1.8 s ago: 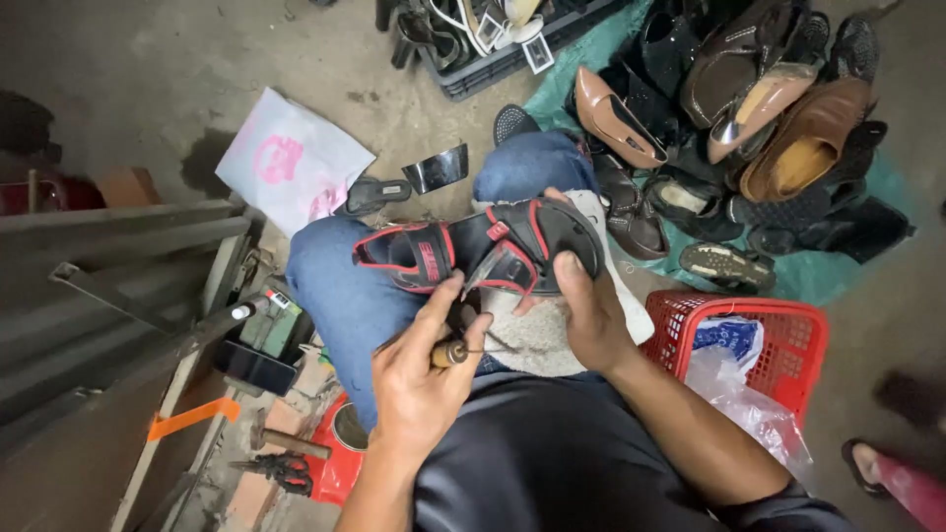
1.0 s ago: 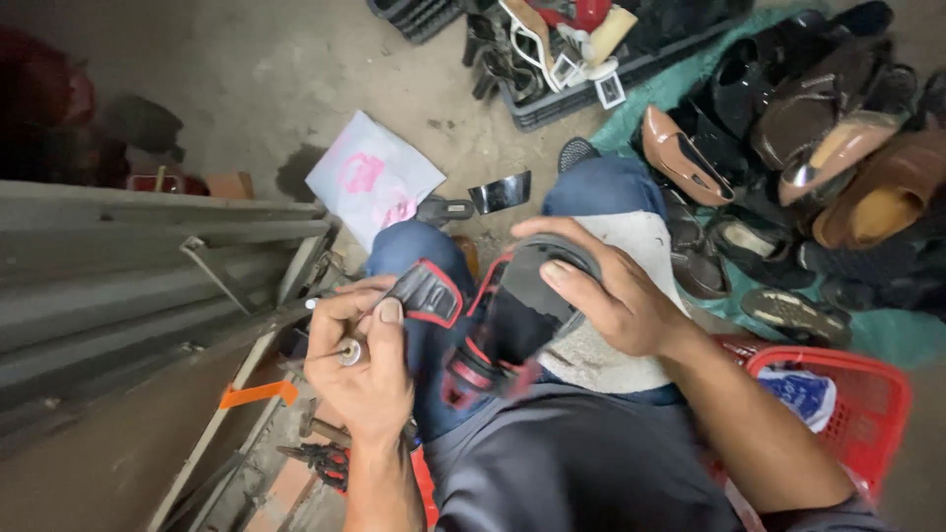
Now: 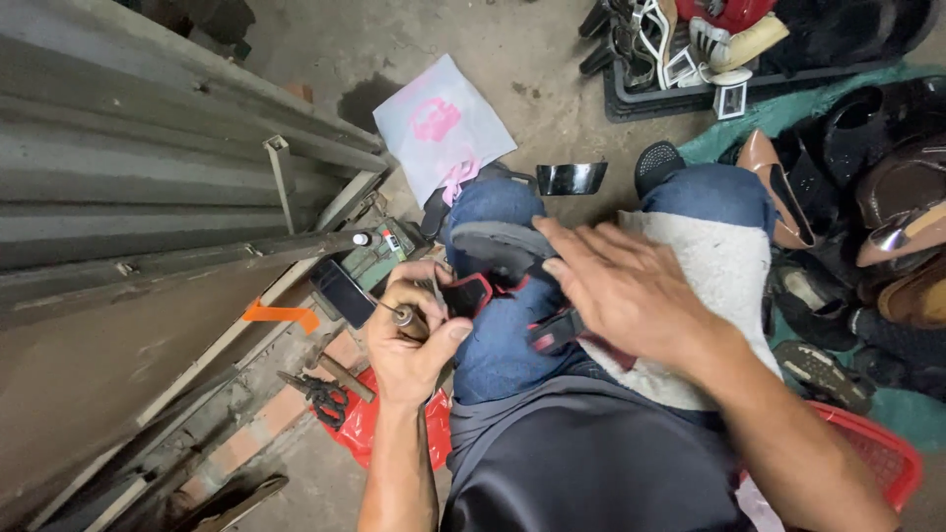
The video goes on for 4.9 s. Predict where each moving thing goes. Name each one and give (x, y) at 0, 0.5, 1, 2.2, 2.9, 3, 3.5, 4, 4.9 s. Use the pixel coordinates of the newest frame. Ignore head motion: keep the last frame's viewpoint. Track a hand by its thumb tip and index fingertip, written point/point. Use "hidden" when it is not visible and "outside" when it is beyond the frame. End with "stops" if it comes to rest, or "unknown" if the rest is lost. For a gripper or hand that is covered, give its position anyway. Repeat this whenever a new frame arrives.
black sandal with red trim: (517, 273) (539, 268) (557, 258) (577, 260) (574, 264) (572, 264) (579, 265) (578, 269) (564, 274)
wooden-handled awl: (404, 316) (450, 329) (488, 324) (518, 298) (495, 294) (493, 290) (490, 289) (499, 291) (460, 288)
left hand: (470, 316)/(435, 319) (516, 342)/(468, 340) (537, 336)/(497, 276) (552, 305)/(539, 259) (528, 310)/(495, 255) (525, 300)/(486, 245) (522, 292)/(484, 245) (524, 297)/(468, 243) (486, 287)/(480, 260)
right hand: (549, 257)/(542, 223) (573, 265)/(555, 261) (557, 266)/(551, 248) (572, 276)/(557, 262) (567, 283)/(556, 261) (568, 284)/(556, 264) (593, 277)/(563, 272) (582, 277)/(568, 276) (547, 311)/(550, 277)

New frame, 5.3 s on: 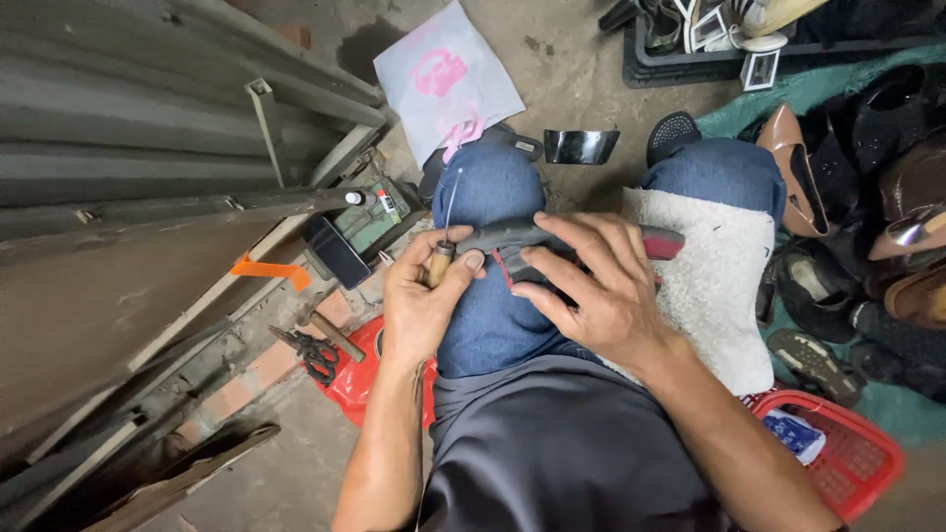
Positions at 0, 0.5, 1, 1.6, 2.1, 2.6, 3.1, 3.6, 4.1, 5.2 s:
black sandal with red trim: (550, 245) (543, 249) (545, 249) (550, 251) (552, 249) (568, 249) (573, 252) (578, 247) (597, 237) (602, 235)
wooden-handled awl: (443, 251) (447, 247) (452, 253) (446, 261) (447, 260) (452, 263) (449, 275) (450, 271) (493, 260) (495, 250)
left hand: (478, 259)/(467, 232) (478, 264)/(469, 233) (477, 272)/(470, 242) (477, 275)/(469, 246) (480, 272)/(469, 239) (487, 269)/(479, 238) (479, 287)/(472, 254) (478, 288)/(473, 254) (527, 275)/(529, 247) (524, 267)/(531, 230)
right hand: (515, 282)/(522, 253) (500, 278)/(514, 262) (490, 270)/(512, 263) (504, 268)/(501, 236) (548, 289)/(555, 233) (532, 270)/(553, 255) (544, 311)/(535, 283) (540, 272)/(524, 293) (544, 272)/(528, 308) (544, 268)/(528, 303)

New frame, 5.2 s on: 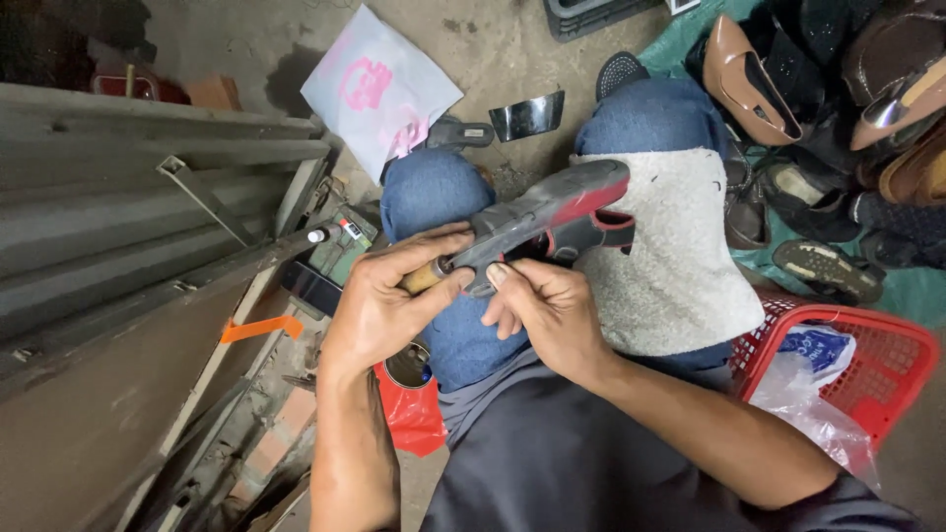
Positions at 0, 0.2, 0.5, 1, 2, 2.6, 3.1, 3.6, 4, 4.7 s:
black sandal with red trim: (542, 222) (539, 222) (506, 235) (489, 262) (539, 328) (552, 330) (568, 333) (575, 331) (583, 313) (577, 305)
wooden-handled awl: (438, 269) (415, 283) (402, 295) (398, 298) (452, 285) (469, 274) (479, 276) (485, 269) (509, 248) (447, 298)
left hand: (472, 277)/(468, 239) (454, 292)/(449, 247) (441, 295)/(431, 265) (431, 277)/(415, 255) (488, 285)/(470, 258) (504, 274)/(494, 252) (518, 279)/(505, 252) (528, 274)/(519, 251) (536, 249)/(536, 226) (368, 370)/(372, 364)
right hand: (495, 271)/(489, 310) (501, 276)/(483, 277) (517, 258)/(510, 214) (497, 252)/(481, 221) (528, 256)/(513, 225) (548, 241)/(523, 213) (562, 224)/(548, 228) (570, 214)/(566, 234) (591, 217)/(586, 201) (582, 224)/(575, 190)

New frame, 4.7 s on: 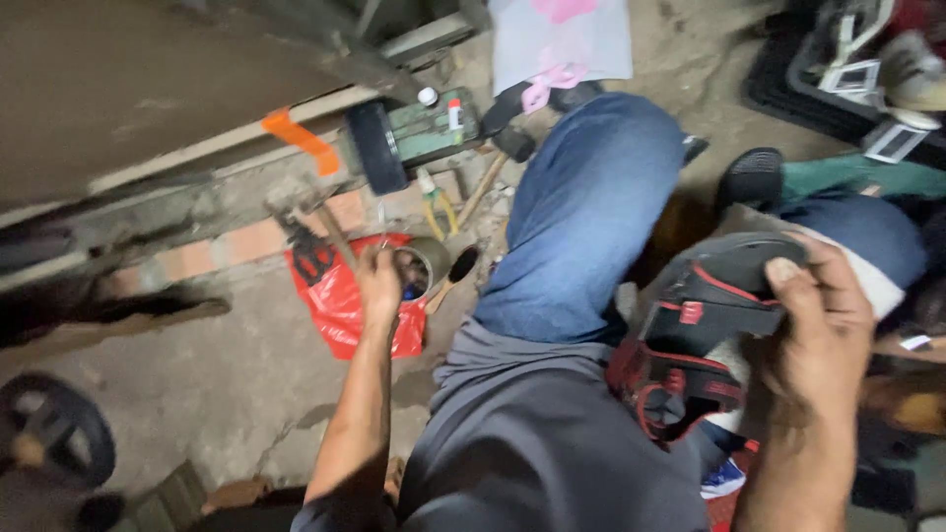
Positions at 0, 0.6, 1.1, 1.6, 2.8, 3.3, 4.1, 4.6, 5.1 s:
black sandal with red trim: (698, 332) (722, 331) (840, 284) (739, 348) (675, 328) (678, 331) (731, 293) (813, 331) (833, 378)
wooden-handled awl: (645, 252) (579, 258) (676, 295) (664, 289) (575, 283) (580, 283) (568, 201) (639, 244) (754, 317)
left hand: (388, 253)/(394, 250) (646, 252)/(664, 226) (741, 284)/(777, 252) (725, 291)/(750, 244) (629, 300)/(643, 250) (630, 298)/(643, 253) (618, 201)/(624, 158) (652, 261)/(669, 218) (754, 338)/(776, 306)
right hand: (776, 272)/(783, 239) (798, 265)/(794, 217) (860, 352)/(834, 340) (827, 302)/(839, 257) (809, 299)/(803, 260) (829, 293)/(803, 260) (823, 315)/(819, 278) (916, 393)/(913, 338) (934, 440)/(937, 381)

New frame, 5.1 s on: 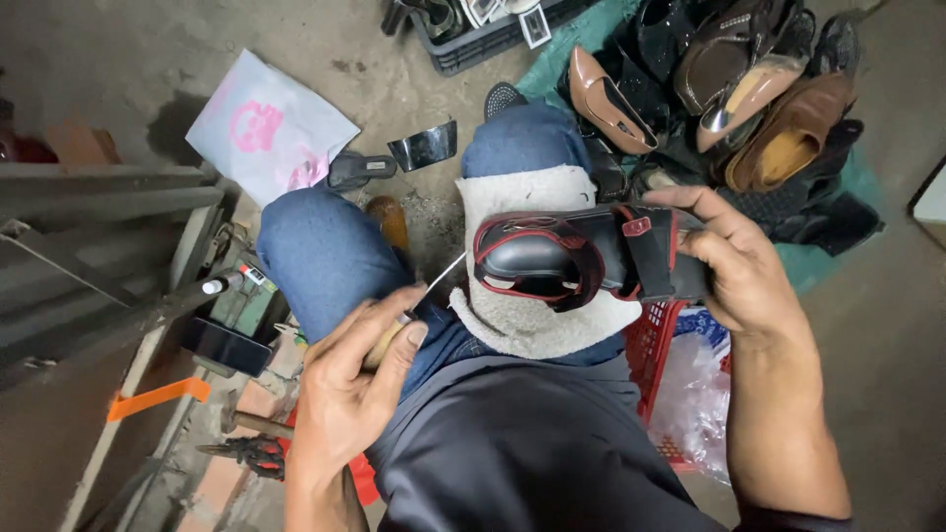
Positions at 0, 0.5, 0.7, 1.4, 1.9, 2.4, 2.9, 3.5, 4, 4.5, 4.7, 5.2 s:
black sandal with red trim: (588, 257) (604, 245) (596, 256) (623, 239) (621, 239) (623, 229) (626, 225) (622, 224) (550, 336) (517, 296) stops
wooden-handled awl: (405, 319) (465, 293) (471, 288) (426, 305) (470, 300) (450, 286) (465, 280) (448, 286) hidden hidden hidden hidden
left hand: (418, 334)/(419, 294) (460, 321)/(467, 287) (462, 318)/(471, 284) (443, 315)/(442, 279) (485, 305)/(487, 272) (462, 293)/(466, 270) (483, 278)/(490, 253) (473, 272)/(493, 248) (446, 306)/(464, 275) (444, 267)/(455, 251) (447, 268)/(458, 252) (451, 255)/(463, 247)
right hand: (677, 245)/(648, 198) (724, 258)/(659, 210) (660, 289)/(641, 203) (688, 226)/(686, 202) (685, 228)/(686, 216) (686, 212)/(687, 186) (687, 207)/(687, 192) (581, 264)/(589, 239) (601, 352)/(564, 287) (530, 304)/(544, 262) (528, 296)/(540, 267) (538, 301)/(534, 270)

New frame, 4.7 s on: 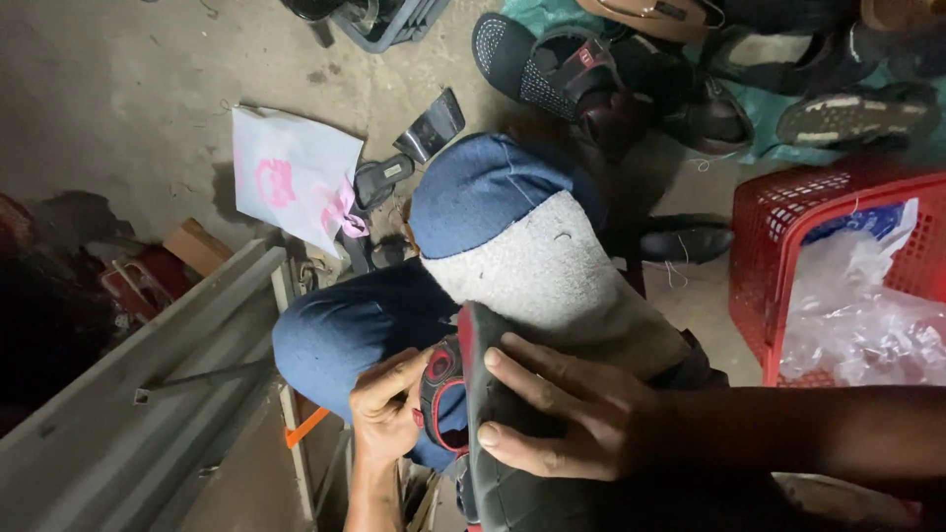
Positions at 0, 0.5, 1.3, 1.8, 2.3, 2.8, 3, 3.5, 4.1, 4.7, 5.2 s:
black sandal with red trim: (500, 418) (500, 420) (502, 420) (506, 414) (507, 418) (502, 429) (490, 434) (504, 454) (514, 437) stops
left hand: (434, 372)/(441, 350) (432, 361)/(445, 342) (427, 363)/(442, 342) (435, 348)/(454, 327) (442, 343)/(455, 330) (429, 370)/(447, 346) (414, 370)/(430, 342) (460, 378)/(445, 347) (454, 382)/(452, 384) (457, 373)/(444, 386) (457, 368)/(447, 388)
right hand: (494, 448)/(491, 431) (501, 463)/(480, 445) (507, 459)/(489, 442) (512, 460)/(488, 443) (509, 455)/(487, 441) (479, 469)/(467, 454) (470, 468)/(452, 462) (486, 478)/(461, 496) (486, 469)/(479, 470) (497, 462)/(485, 466) (487, 460)/(479, 461)

